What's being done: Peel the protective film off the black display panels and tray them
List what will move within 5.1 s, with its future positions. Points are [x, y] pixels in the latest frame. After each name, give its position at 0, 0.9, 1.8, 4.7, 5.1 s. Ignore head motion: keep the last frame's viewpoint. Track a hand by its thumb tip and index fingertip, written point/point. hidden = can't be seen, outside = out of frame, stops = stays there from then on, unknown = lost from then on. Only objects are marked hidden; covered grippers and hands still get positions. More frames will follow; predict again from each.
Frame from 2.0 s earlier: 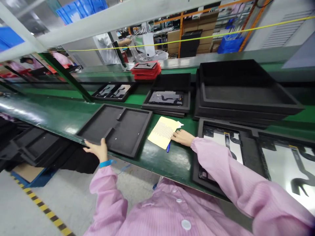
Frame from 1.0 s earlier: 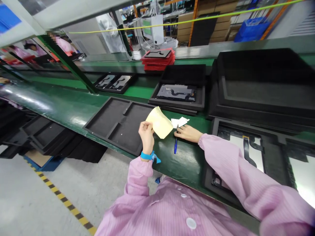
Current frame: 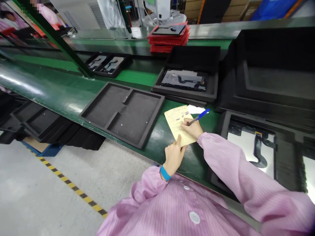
yellow paper sheet: [180, 125] [188, 120] stops
blue pen: [197, 118] [190, 123] stops
black display panel: [251, 151] [243, 159] outside hidden outside
left hand: [185, 146]/[179, 135] [172, 133]/[175, 124] [279, 190]/[265, 164] outside/[292, 129] [304, 217]/[248, 128]
right hand: [178, 122]/[181, 124] [235, 121]/[232, 119] unknown

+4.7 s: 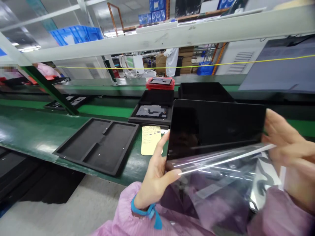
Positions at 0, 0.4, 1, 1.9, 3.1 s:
black display panel: [214, 157] [212, 173] [203, 152] [198, 150] [117, 139]
left hand: [185, 172]/[169, 132] [177, 172]/[162, 135] [163, 134]/[164, 121] [164, 134]/[162, 120] [127, 140]/[127, 134]

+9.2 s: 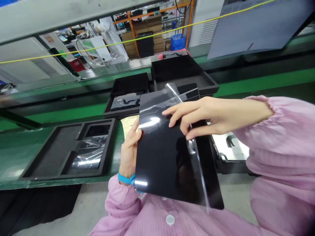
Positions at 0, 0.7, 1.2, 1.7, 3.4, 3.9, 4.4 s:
black display panel: [175, 147] [180, 137] [202, 142] [196, 133] [172, 149] [153, 143] [147, 150]
left hand: [144, 130]/[143, 114] [142, 123]/[145, 117] [152, 127]/[148, 105] [146, 124]/[145, 106] [151, 132]/[151, 123] [136, 137]/[138, 127] [137, 137]/[136, 128]
right hand: [187, 136]/[188, 137] [185, 88]/[193, 94] [204, 88]/[210, 91] [192, 89]/[202, 89] [176, 104]/[181, 107] [158, 121]/[163, 127] [138, 121]/[145, 126]

